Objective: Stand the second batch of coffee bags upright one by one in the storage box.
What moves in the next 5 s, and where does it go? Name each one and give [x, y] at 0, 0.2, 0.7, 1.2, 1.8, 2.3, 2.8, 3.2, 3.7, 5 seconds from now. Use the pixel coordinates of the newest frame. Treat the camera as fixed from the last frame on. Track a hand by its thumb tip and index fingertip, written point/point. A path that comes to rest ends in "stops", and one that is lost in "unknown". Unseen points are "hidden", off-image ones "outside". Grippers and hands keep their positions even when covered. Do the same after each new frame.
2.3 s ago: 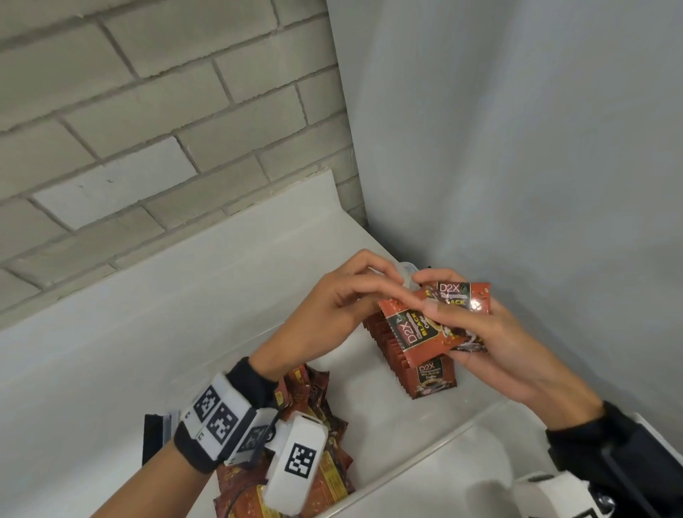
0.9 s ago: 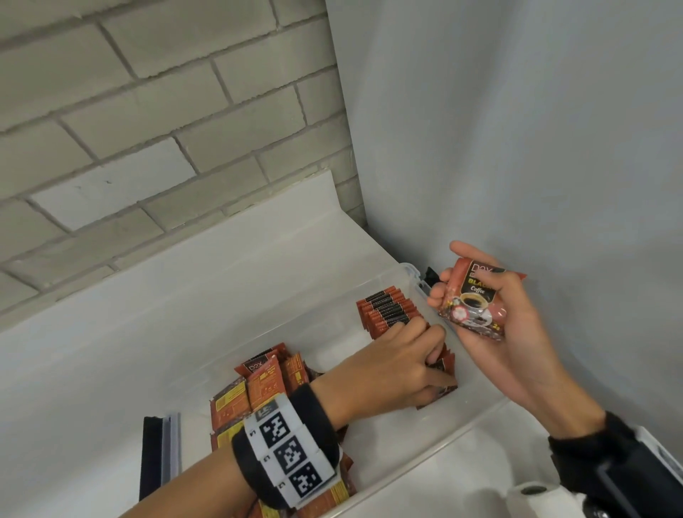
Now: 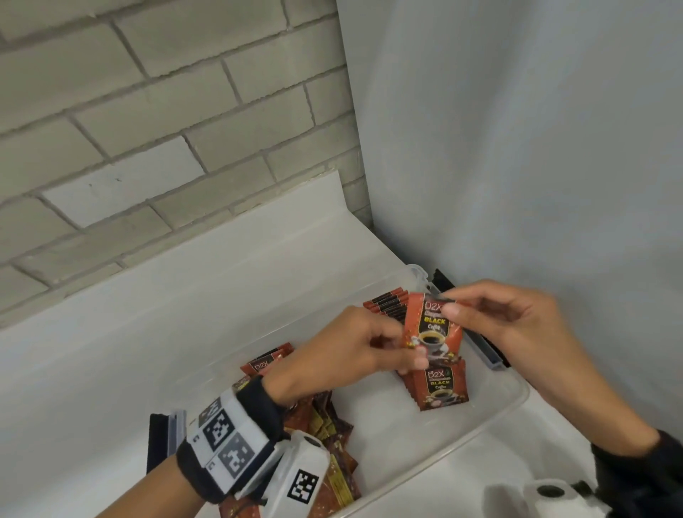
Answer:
red D2X coffee sachet: [433, 327] [436, 355] [429, 391] [431, 379] [434, 380] [433, 398] stops
bunch of red-orange coffee sachets: hidden hidden hidden hidden hidden [279, 391] [279, 391] [281, 405] [286, 408] [325, 376]
left hand: [420, 357]/[400, 362] [426, 367]/[424, 354] [426, 381]/[418, 382] [412, 363]/[433, 338] [409, 416]/[433, 390] [268, 371]/[293, 365] [256, 374]/[284, 333] [269, 379]/[296, 352] [284, 381]/[302, 371] [340, 343]/[343, 301]
right hand: [447, 313]/[440, 301] [447, 343]/[436, 328] [421, 396]/[418, 409] [409, 388]/[427, 418] [408, 393]/[421, 419] [334, 436]/[345, 429] [285, 438]/[282, 393] [281, 431]/[264, 406] [274, 422]/[298, 410] [322, 374]/[324, 341]

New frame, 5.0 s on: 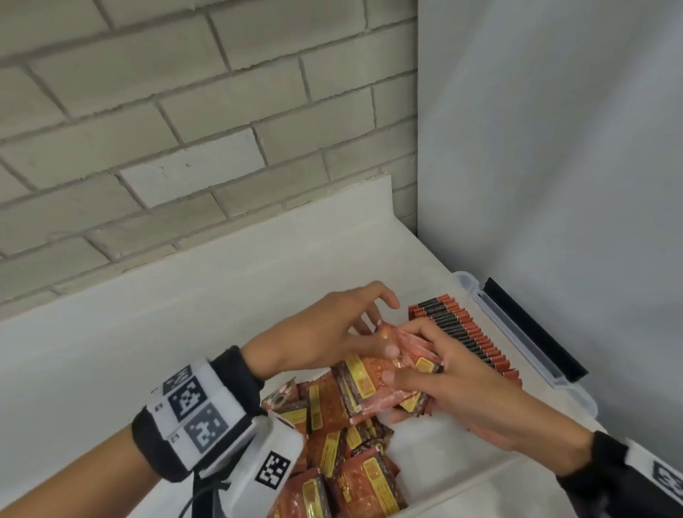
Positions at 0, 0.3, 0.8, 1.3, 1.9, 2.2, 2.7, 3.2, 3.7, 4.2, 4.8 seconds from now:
bunch of red-orange coffee sachets: [382, 379] [435, 355] [456, 337] [465, 354] [457, 339] [437, 313] [438, 310] [445, 336] [455, 332] [455, 344] [461, 353]
left hand: [404, 347]/[405, 305] [421, 316]/[409, 293] [441, 293]/[439, 273] [470, 315]/[482, 326] [454, 318]/[477, 297] [429, 303]/[434, 271] [435, 305]/[437, 276] [443, 329]/[440, 299] [415, 301]/[418, 308] [450, 294]/[448, 311] [448, 329]/[445, 332]
right hand: [382, 377]/[382, 344] [438, 361]/[433, 324] [468, 342]/[461, 305] [478, 351]/[468, 313] [478, 355]/[488, 294] [473, 343]/[496, 293] [475, 344]/[500, 276] [463, 358]/[461, 319] [481, 354]/[470, 307] [467, 366]/[441, 335] [469, 370]/[441, 332]

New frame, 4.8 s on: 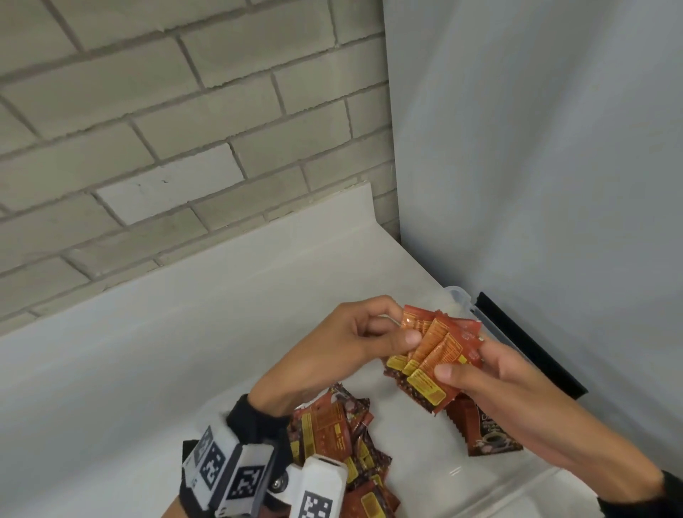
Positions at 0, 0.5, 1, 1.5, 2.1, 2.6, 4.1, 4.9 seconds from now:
bunch of red-orange coffee sachets: [432, 358] [457, 370] [460, 357] [459, 368] [472, 365] [527, 353] [536, 351] [546, 339]
red D2X coffee sachet: hidden hidden hidden hidden hidden [488, 345] [474, 369] [501, 429]
left hand: [417, 335]/[417, 338] [465, 431]/[519, 302] [481, 417]/[483, 294] [487, 439]/[513, 318] [501, 439]/[513, 281] [463, 339]/[473, 298] [450, 366]/[470, 342] [490, 431]/[504, 427]
right hand: [436, 375]/[416, 337] [425, 372]/[416, 349] [477, 355]/[415, 330] [427, 347]/[407, 311] [438, 381]/[429, 346] [493, 353]/[470, 297] [505, 344]/[491, 305] [556, 297]/[527, 283]

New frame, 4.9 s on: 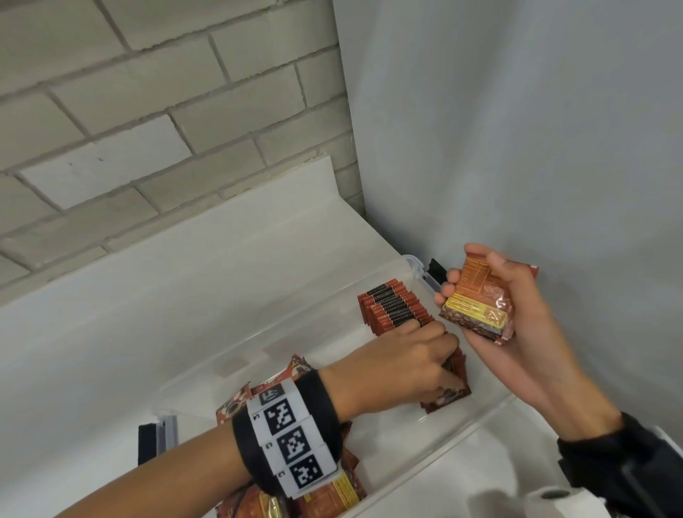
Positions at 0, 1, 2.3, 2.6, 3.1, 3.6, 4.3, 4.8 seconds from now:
bunch of red-orange coffee sachets: [483, 298] [461, 304] [476, 313] [484, 308] [498, 296] [498, 297] [483, 296] [491, 312]
red D2X coffee sachet: hidden hidden [426, 317] [426, 308] [442, 364] [452, 393] [454, 396] [454, 400]
left hand: [440, 389]/[454, 384] [410, 290]/[419, 279] [400, 265]/[427, 260] [427, 312]/[419, 262] [437, 359]/[464, 348] [442, 391]/[461, 390] [445, 350]/[454, 351] [442, 298]/[439, 255]
right hand: [491, 257]/[468, 246] [449, 284]/[431, 255] [449, 307]/[432, 270] [450, 298]/[442, 258] [510, 248]/[499, 249] [513, 250]/[497, 250] [482, 271]/[465, 244] [462, 278]/[445, 260]

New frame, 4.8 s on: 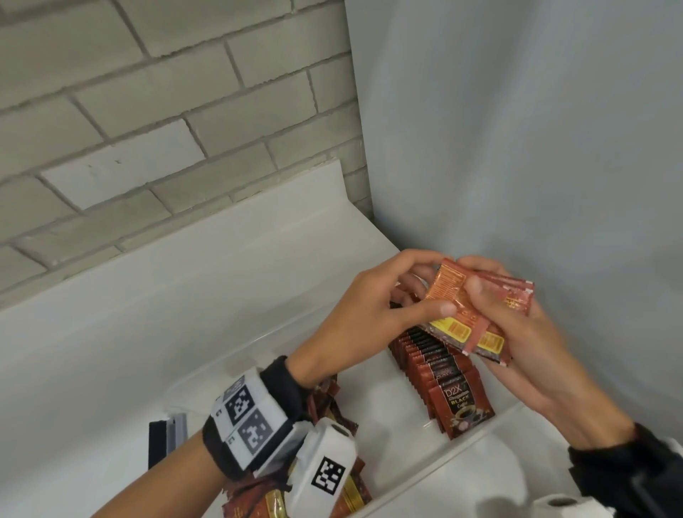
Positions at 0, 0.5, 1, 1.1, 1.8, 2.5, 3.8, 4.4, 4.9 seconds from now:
bunch of red-orange coffee sachets: [501, 318] [484, 332] [493, 322] [496, 322] [510, 308] [498, 310] [473, 339] [485, 320] hidden
red D2X coffee sachet: [458, 304] [445, 319] [436, 310] [435, 315] [466, 406] [467, 408] stops
red D2X coffee sachet: hidden hidden hidden hidden hidden hidden [444, 320] [440, 316] [456, 375]
left hand: [451, 304]/[448, 260] [430, 305]/[435, 301] [422, 298]/[427, 265] [423, 311]/[433, 284] [463, 398]/[483, 402] [466, 382]/[484, 381] [431, 301]/[438, 293] [426, 291]/[425, 258] [444, 364]/[468, 351]
right hand: [472, 284]/[454, 265] [474, 286]/[422, 278] [451, 309]/[439, 274] [453, 307]/[443, 272] [534, 264]/[492, 249] [509, 277]/[469, 247] [464, 294]/[417, 294] [448, 305]/[437, 276] [504, 260]/[475, 254]

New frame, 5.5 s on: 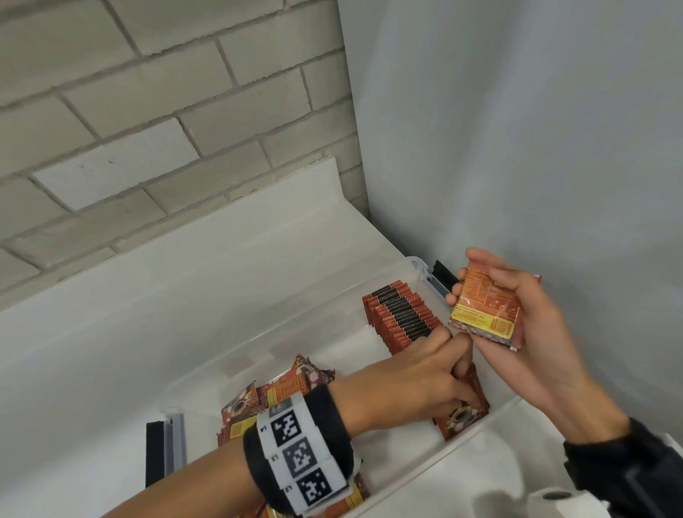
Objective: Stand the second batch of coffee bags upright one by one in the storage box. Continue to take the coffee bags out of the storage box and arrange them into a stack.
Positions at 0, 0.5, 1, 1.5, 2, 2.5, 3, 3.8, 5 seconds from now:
red D2X coffee sachet: [491, 305] [443, 291] [424, 288] [450, 376] [462, 411] [461, 407] [455, 411] stops
bunch of red-orange coffee sachets: hidden hidden hidden hidden [284, 406] [284, 406] [284, 406] [270, 408] [305, 333]
left hand: [458, 399]/[475, 398] [453, 338]/[460, 312] [398, 289]/[403, 285] [403, 394]/[410, 368] [429, 431]/[462, 399] [428, 426]/[466, 395] [311, 363]/[341, 348] [241, 464]/[265, 392] [317, 327]/[306, 308]
right hand: [494, 269]/[465, 247] [462, 289]/[451, 277] [434, 334]/[432, 254] [474, 376]/[457, 360] [479, 422]/[485, 391] [513, 446]/[497, 393] [377, 383]/[381, 363] [282, 418]/[297, 388] [324, 322]/[322, 288]

